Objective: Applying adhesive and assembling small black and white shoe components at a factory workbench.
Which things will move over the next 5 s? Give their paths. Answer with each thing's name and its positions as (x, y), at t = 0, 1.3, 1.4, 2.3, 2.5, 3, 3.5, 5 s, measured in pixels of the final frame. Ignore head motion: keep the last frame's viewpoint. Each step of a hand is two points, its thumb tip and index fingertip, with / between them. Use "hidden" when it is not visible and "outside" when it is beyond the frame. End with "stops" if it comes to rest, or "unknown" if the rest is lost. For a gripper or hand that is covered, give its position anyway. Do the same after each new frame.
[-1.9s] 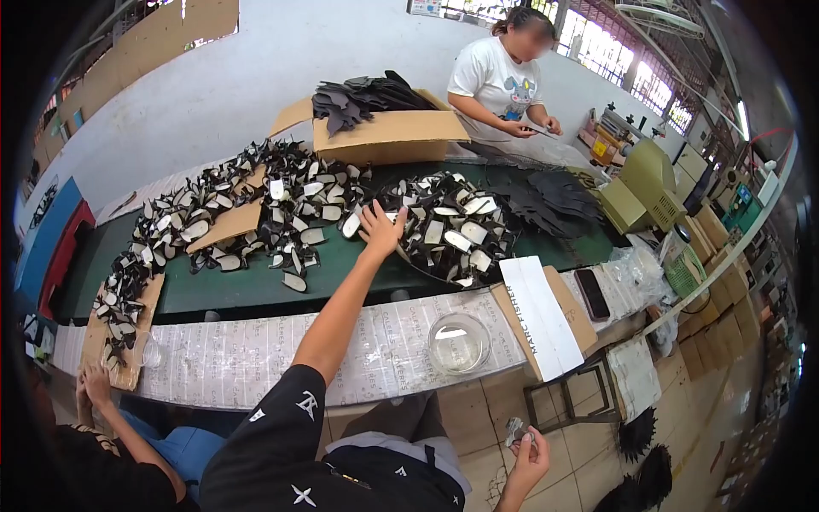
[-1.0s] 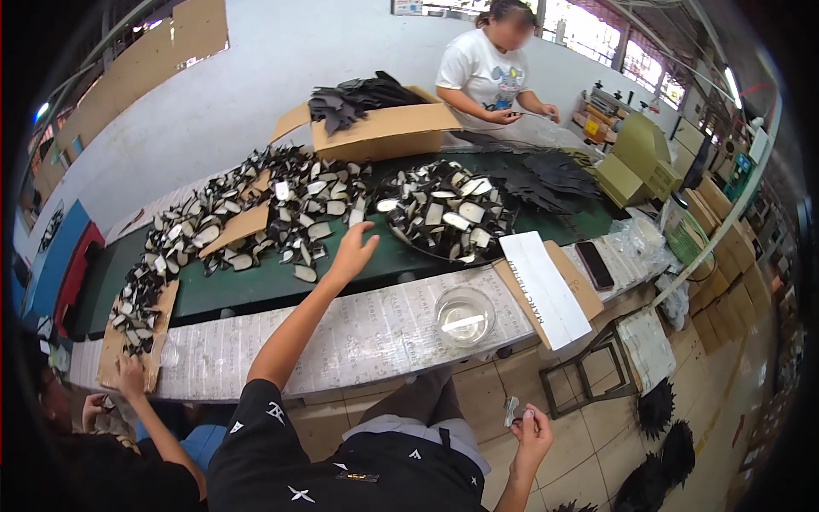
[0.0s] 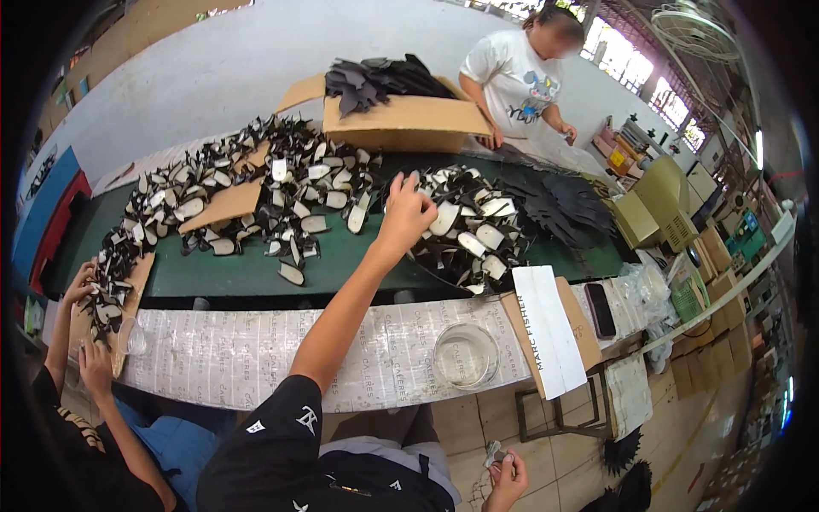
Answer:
small gray cloth: (493, 453) (490, 458) (493, 454) (503, 437) (508, 434) (513, 438) (475, 439) (470, 441)
black and white shoe heel: (412, 183) (500, 262) (478, 228) hidden hidden hidden hidden hidden
black and white shoe heel: (290, 273) (290, 273) (290, 273) hidden hidden (338, 292) (444, 412) (453, 431)
left hand: (430, 209)/(428, 209) (498, 244)/(502, 237) (471, 218)/(472, 209) (308, 273)/(287, 246) (301, 273)/(288, 252) (321, 302)/(328, 284) (429, 414)/(441, 401) (445, 436)/(450, 427)
right hand: (508, 460)/(506, 454) (509, 462)/(507, 456) (511, 457)/(509, 451) (521, 443)/(519, 435) (527, 440)/(525, 432) (532, 446)/(535, 433) (486, 457)/(497, 443) (476, 453)/(485, 440)

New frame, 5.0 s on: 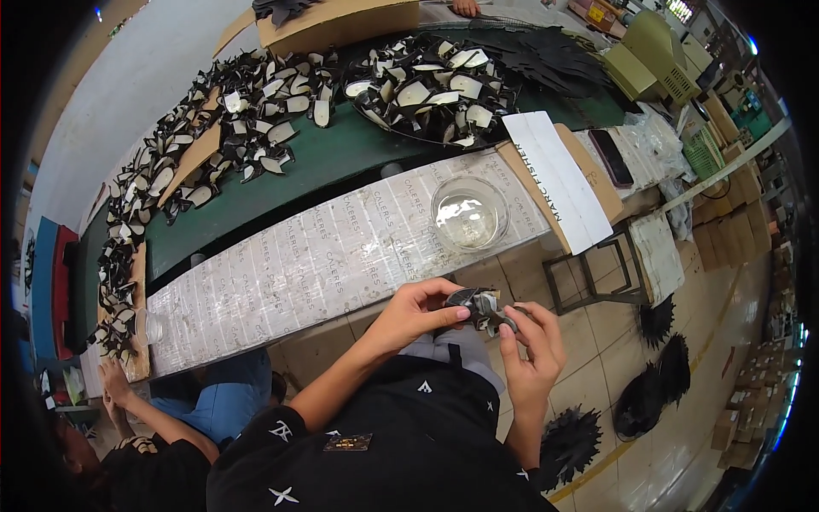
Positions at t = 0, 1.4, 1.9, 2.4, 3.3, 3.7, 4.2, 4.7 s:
small gray cloth: (494, 314) (515, 316) (531, 316) (535, 321) (565, 333) (548, 321) (543, 319) (485, 324)
black and white shoe heel: (271, 164) (271, 164) (271, 164) (271, 164) hidden hidden (324, 179) (362, 248)
left hand: (465, 312)/(469, 301) (460, 298)/(462, 297) (436, 290)/(457, 283) (444, 298)/(471, 288) (295, 151)/(272, 137) (279, 152)/(273, 153) (317, 179)/(301, 175) (361, 249)/(358, 238)
right hand: (505, 327)/(511, 309) (526, 329)/(533, 313) (548, 329)/(553, 315) (558, 328)/(556, 316) (574, 345)/(564, 331) (559, 331)/(552, 307) (558, 319)/(544, 305) (510, 325)/(497, 310)

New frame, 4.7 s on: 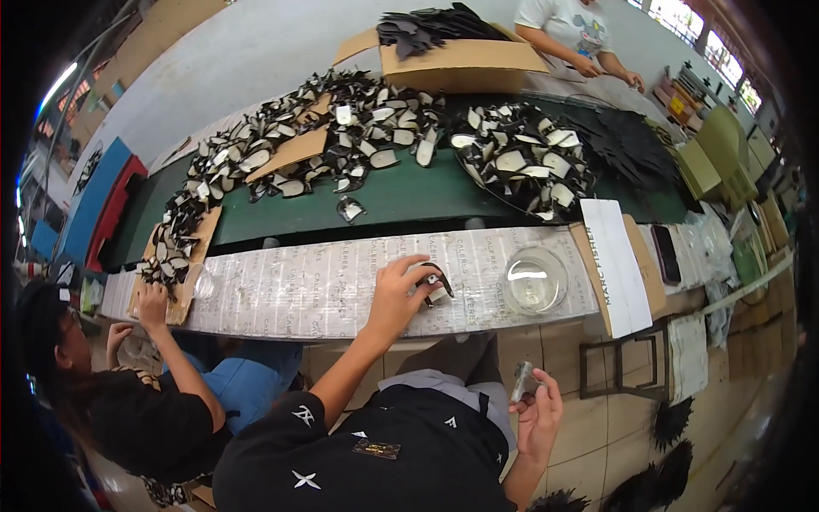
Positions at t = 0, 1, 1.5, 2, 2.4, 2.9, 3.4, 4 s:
small gray cloth: (522, 380) (519, 379) (516, 382) (526, 380) (529, 373) (541, 385) (527, 383) (551, 385)
black and white shoe heel: (434, 284) (504, 355) (510, 363) (511, 365) (509, 367) (510, 362) stops
left hand: (433, 285)/(434, 274) (491, 354)/(498, 342) (497, 365)/(502, 354) (499, 366)/(503, 357) (499, 371)/(503, 360) (496, 358)/(499, 353) (498, 360)/(501, 356) (498, 349)/(504, 344)
right hand: (544, 386)/(536, 371) (524, 394)/(532, 381) (521, 395)/(528, 380) (533, 393)/(537, 379) (534, 387)/(539, 373) (548, 397)/(555, 381) (534, 394)/(539, 380) (560, 395)/(565, 381)

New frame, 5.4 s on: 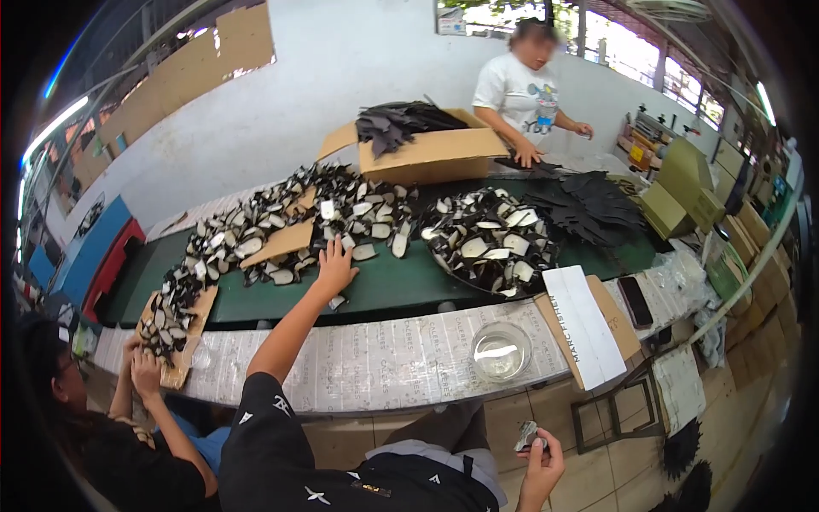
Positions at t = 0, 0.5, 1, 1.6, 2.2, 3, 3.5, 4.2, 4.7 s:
small gray cloth: (527, 436) (527, 444) (528, 438) (515, 439) (498, 442) (484, 435) (495, 432) (488, 428) (507, 431)
black and white shoe heel: hidden (353, 232) (417, 344) (419, 342) (471, 405) (474, 420) stops
left hand: (356, 272)/(349, 247) (367, 244)/(362, 237) (407, 360)/(406, 351) (414, 355)/(421, 340) (455, 411)/(461, 398) (466, 423)/(475, 415) (465, 419)/(474, 411) (469, 426)/(477, 417) (464, 420)/(473, 414)
right hand: (540, 440)/(540, 431) (538, 449)/(539, 441) (535, 444)/(537, 435) (523, 444)/(527, 434) (506, 456)/(510, 441) (492, 447)/(496, 432) (514, 440)/(513, 428) (496, 440)/(500, 425) (513, 441)/(518, 426)

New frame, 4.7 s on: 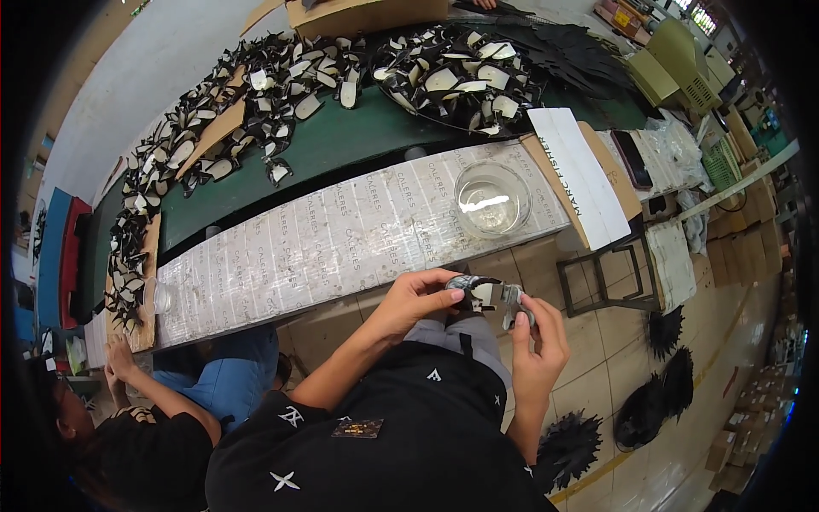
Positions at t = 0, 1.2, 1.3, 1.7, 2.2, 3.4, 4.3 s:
small gray cloth: (513, 305) (520, 303) (524, 305) (492, 321) (477, 317) (481, 313) (496, 317)
black and white shoe heel: (473, 292) (473, 287) (474, 286) (435, 287) (487, 220) hidden hidden
black and white shoe heel: (278, 172) (278, 172) (278, 172) (278, 172) (278, 172) (282, 173) (350, 132)
left hand: (459, 293)/(467, 283) (452, 281)/(462, 277) (452, 278)/(463, 277) (432, 288)/(453, 271) (457, 218)/(469, 206) (287, 170)/(281, 162) (346, 140)/(356, 138)
right hand: (521, 317)/(526, 298) (527, 313)/(532, 296) (534, 312)/(537, 297) (510, 319)/(504, 308) (488, 314)/(478, 311) (492, 312)/(483, 309) (513, 316)/(506, 310)

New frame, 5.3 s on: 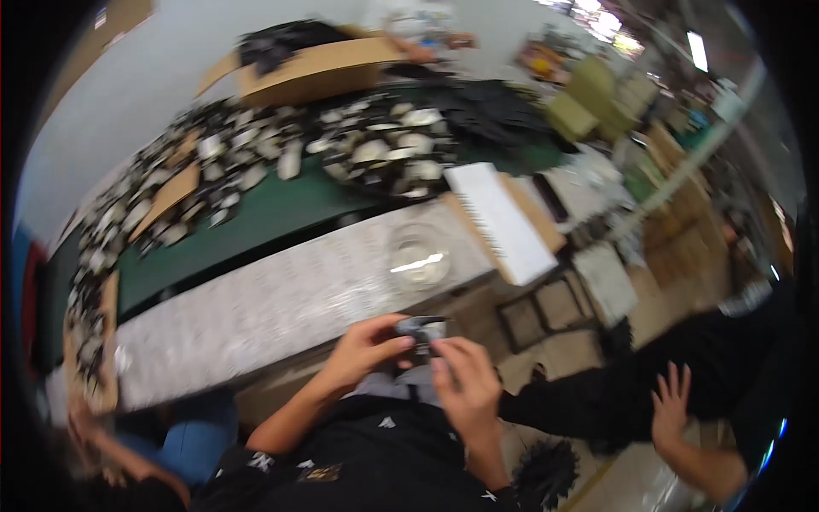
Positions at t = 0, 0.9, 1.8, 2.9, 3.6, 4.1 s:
small gray cloth: (433, 338) (442, 351) (436, 351) (428, 365) (429, 362) (440, 365)
black and white shoe heel: (417, 333) (424, 342) (419, 335) (376, 176) hidden hidden
black and white shoe heel: (220, 216) (220, 216) (220, 216) (220, 216) (219, 201) (264, 231)
left hand: (406, 341)/(413, 326) (415, 352)/(422, 336) (409, 338)/(415, 332) (356, 193)/(358, 183) (223, 208)/(211, 191) (262, 226)/(246, 229)
right hand: (437, 361)/(439, 341) (455, 363)/(457, 345) (449, 359)/(451, 342) (441, 356)/(434, 353) (443, 356)/(436, 354) (455, 360)/(448, 357)

